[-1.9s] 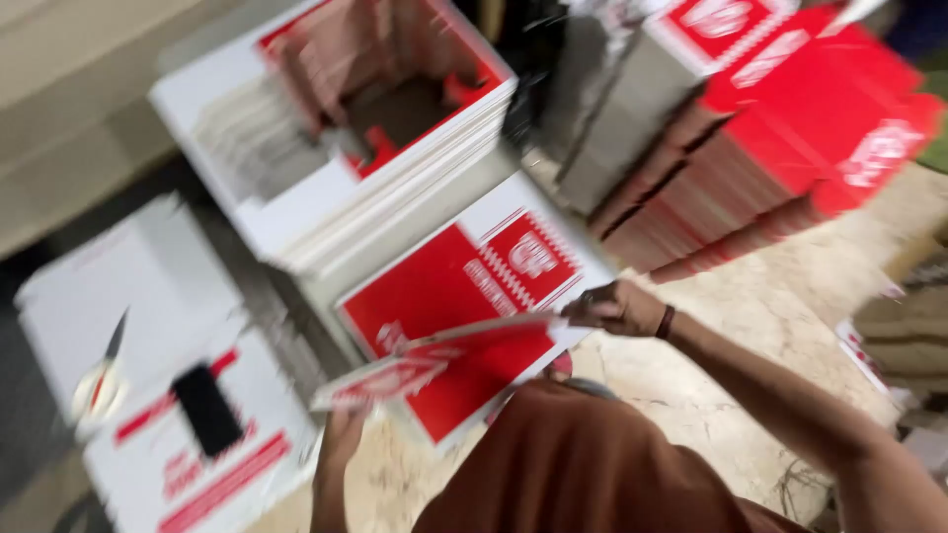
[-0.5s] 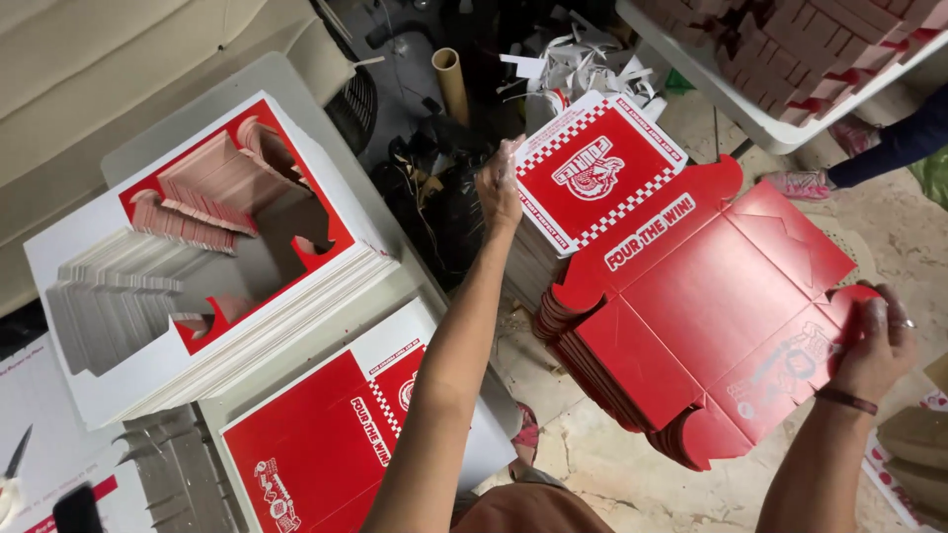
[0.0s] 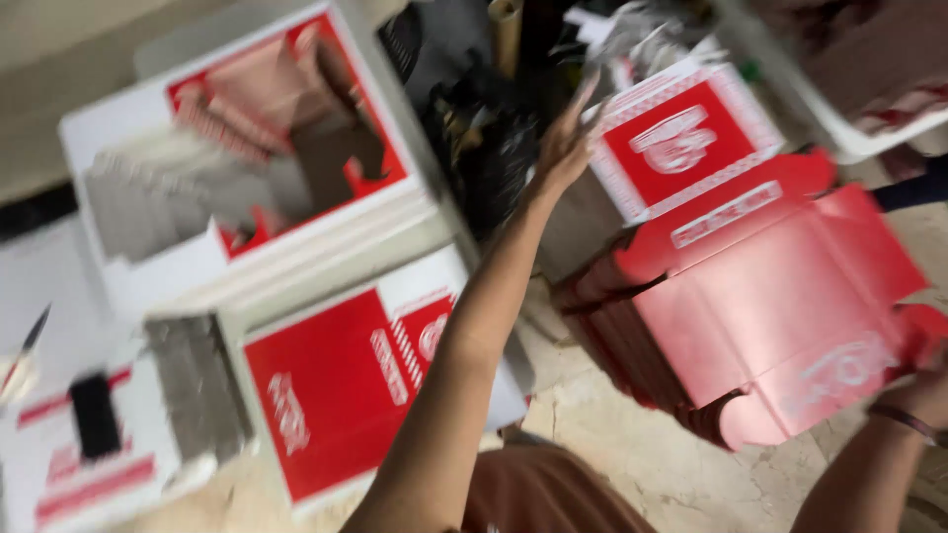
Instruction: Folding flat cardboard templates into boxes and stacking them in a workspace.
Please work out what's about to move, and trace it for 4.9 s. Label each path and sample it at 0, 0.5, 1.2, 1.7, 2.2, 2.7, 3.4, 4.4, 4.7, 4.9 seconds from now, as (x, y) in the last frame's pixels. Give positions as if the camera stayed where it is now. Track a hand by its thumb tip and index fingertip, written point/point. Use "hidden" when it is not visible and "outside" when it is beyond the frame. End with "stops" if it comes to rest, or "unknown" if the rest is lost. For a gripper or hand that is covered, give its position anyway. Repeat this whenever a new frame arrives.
bunch of red and white rectangular cardboard sheets: (370, 378) (370, 378) (370, 378) (353, 378) (361, 386) (370, 424) (275, 399) (383, 403) (380, 402) (374, 403)
left hand: (608, 103)/(596, 68) (293, 446)/(266, 447) (314, 481)/(279, 461) (281, 480)/(253, 461) (259, 482)/(255, 466) outside (6, 463)/(87, 443) (414, 451)/(375, 412) (473, 417)/(447, 364) (474, 421)/(451, 361)
right hand: (932, 337)/(916, 311) (518, 374)/(531, 367) (486, 368)/(514, 373) (491, 381)/(498, 386) (481, 423)/(496, 426) (508, 435)/(509, 430) (413, 280)/(453, 263) (513, 433)/(511, 424) (504, 426)/(513, 435) (492, 437)/(502, 454)

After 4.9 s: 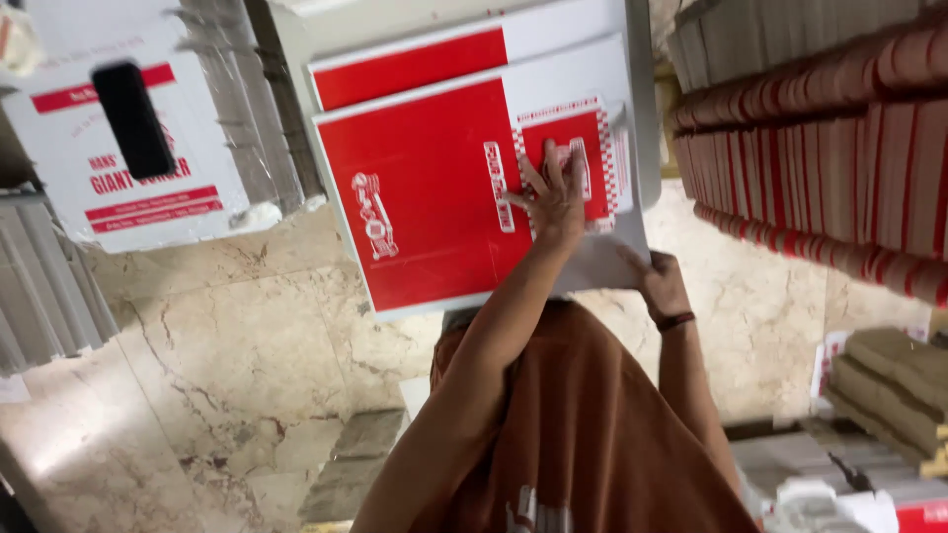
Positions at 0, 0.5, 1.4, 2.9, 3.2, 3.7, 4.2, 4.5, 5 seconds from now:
bunch of red and white rectangular cardboard sheets: (481, 181) (480, 190) (481, 172) (509, 177) (487, 177) (501, 173) (485, 182) (490, 181) (504, 201)
left hand: (582, 226)/(579, 152) (565, 194)/(588, 164) (518, 215)/(553, 171) (486, 253)/(509, 210) (420, 286)/(448, 233) (434, 270)/(465, 228) (380, 226)/(437, 191) (399, 232)/(443, 192) (376, 218)/(367, 203)
right hand: (614, 246)/(616, 266) (592, 98)/(596, 116) (719, 175)/(716, 215) (538, 236)/(550, 228) (488, 292)/(481, 282) (461, 302)/(464, 293) (425, 309)/(427, 310) (440, 316)/(449, 292) (515, 310)/(521, 304)

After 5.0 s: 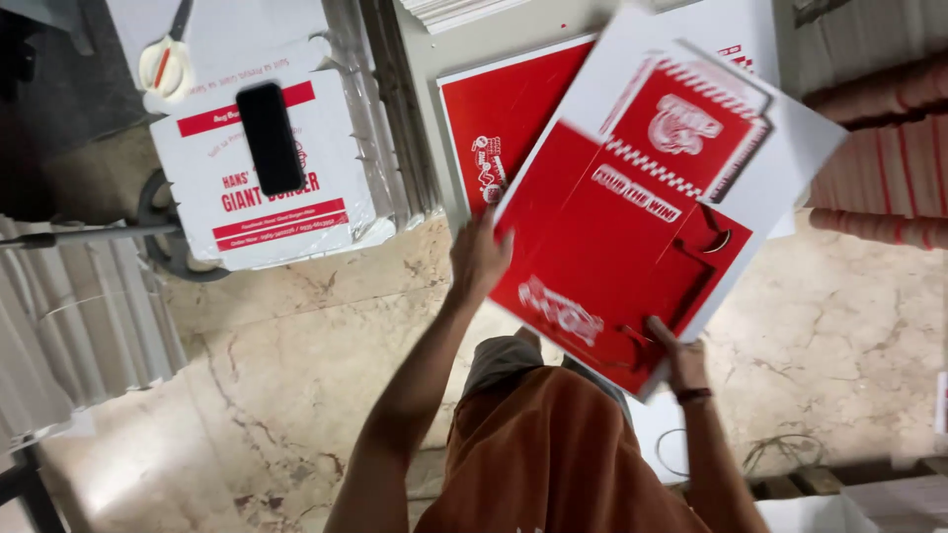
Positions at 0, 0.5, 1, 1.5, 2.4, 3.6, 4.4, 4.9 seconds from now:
bunch of red and white rectangular cardboard sheets: (652, 204) (597, 198) (585, 184) (605, 177) (615, 166) (631, 180) (620, 185) (641, 177)
left hand: (510, 228)/(497, 214) (648, 322)/(639, 321) (715, 276)/(715, 233) (748, 220)/(764, 176) (727, 226)/(767, 195) (605, 264)/(631, 200) (647, 258)/(637, 171) (609, 262)/(623, 190)
right hand: (652, 325)/(653, 319) (710, 173)/(754, 135) (790, 262)/(737, 279) (760, 243)/(743, 258) (769, 225)/(768, 251) (625, 258)/(630, 261) (619, 275)/(621, 301) (627, 268)/(628, 289)

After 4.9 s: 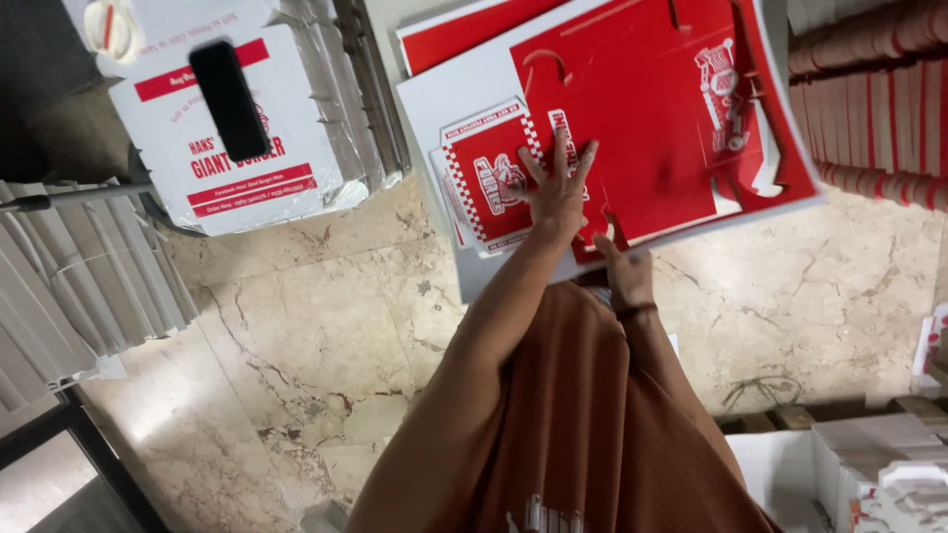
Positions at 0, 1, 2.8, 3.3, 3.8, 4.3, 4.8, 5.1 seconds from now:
bunch of red and white rectangular cardboard sheets: (607, 130) (612, 138) outside (591, 129) (615, 127) (589, 128) (582, 127) (591, 126)
left hand: (578, 217)/(591, 143) (533, 271)/(534, 227) (412, 118)/(382, 32) (496, 285)/(498, 228) (456, 199)/(421, 186) (456, 193)/(447, 184) (443, 196)/(450, 197) (445, 192)/(443, 188)
right hand: (586, 227)/(589, 247) (761, 207)/(752, 157) outside (738, 229)/(742, 201) (766, 95)/(791, 83) (745, 81)/(774, 87) (738, 80)/(775, 73) (756, 74)/(779, 67)

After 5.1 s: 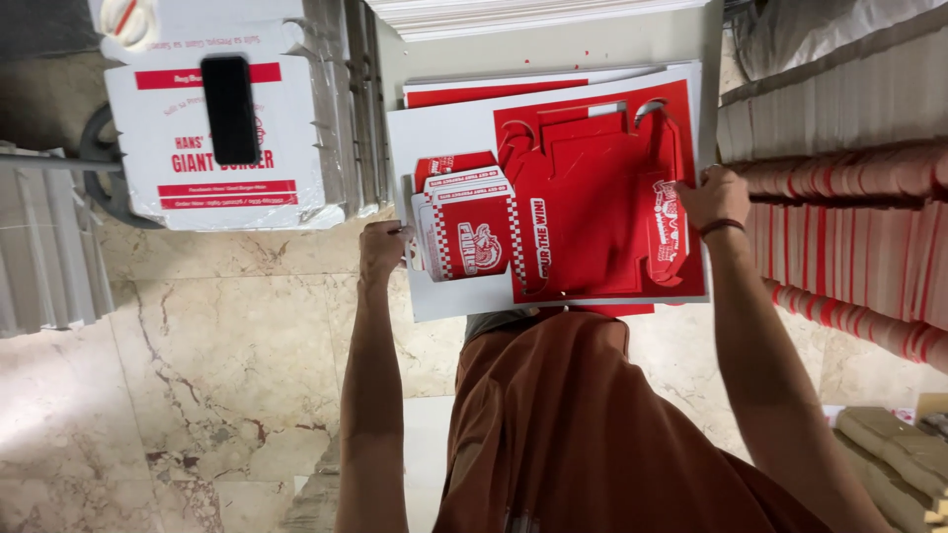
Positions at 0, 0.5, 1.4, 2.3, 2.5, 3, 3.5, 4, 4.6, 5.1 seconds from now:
bunch of red and white rectangular cardboard sheets: (548, 200) (573, 197) (529, 195) (547, 193) (548, 204) (563, 208) (547, 210) (547, 211) (554, 196) (549, 198)
left hand: (412, 230)/(410, 226) (391, 214)/(374, 202) (387, 231)/(383, 227) (401, 244)/(394, 233) (411, 246)/(409, 238) (419, 242)/(412, 227) (452, 185)/(455, 117) (441, 166)/(479, 103) (449, 161)/(487, 117) (455, 162)/(471, 104)
right hand: (680, 188)/(697, 186) (730, 165)/(752, 190) (656, 192)/(664, 191) (678, 194)/(696, 187) (670, 203)/(691, 201) (678, 199)/(702, 206) (671, 202)/(696, 202) (675, 201)/(705, 198) (667, 131)/(683, 56) (658, 109)/(661, 98)

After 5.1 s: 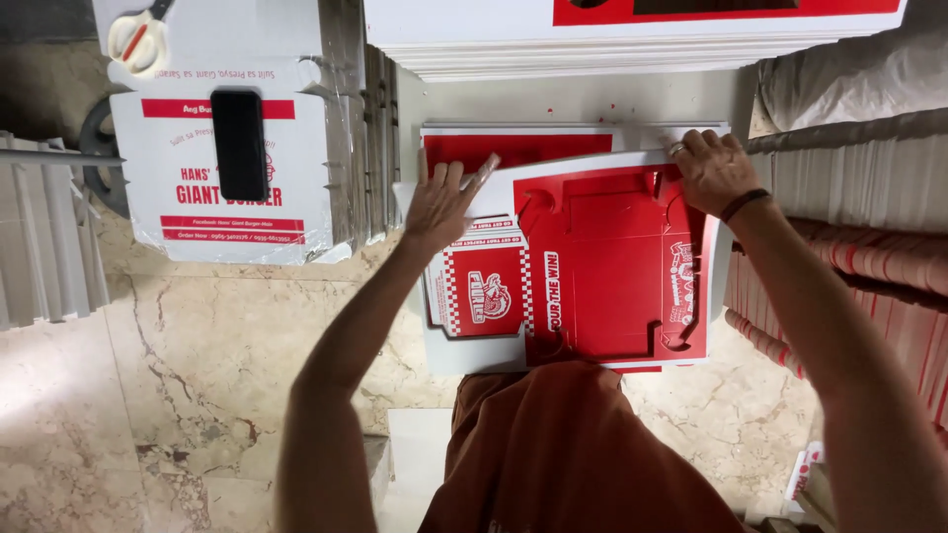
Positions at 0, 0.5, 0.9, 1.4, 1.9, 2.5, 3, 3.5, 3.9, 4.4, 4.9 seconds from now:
bunch of red and white rectangular cardboard sheets: (563, 259) (578, 260) (568, 251) (557, 252) (561, 256) (562, 258) (564, 258) (569, 257) (565, 255) (584, 276) (615, 316)
left hand: (469, 218)/(491, 163) (474, 218)/(484, 150) (472, 213)/(492, 149) (434, 286)/(400, 272) (435, 313)/(423, 309) (436, 310)/(426, 306) (434, 309)/(425, 307) (436, 311)/(429, 312) (429, 312)/(428, 312) (407, 305)/(409, 316) (351, 353)/(348, 341)
right hand: (682, 176)/(686, 165) (703, 176)/(693, 148) (702, 175)/(703, 134) (697, 263)/(712, 260) (698, 259)/(713, 259) (699, 264)/(723, 257) (702, 261)/(731, 253) (706, 267)/(729, 257) (711, 260)/(735, 265) (729, 256)/(749, 268) (808, 279)/(833, 275)

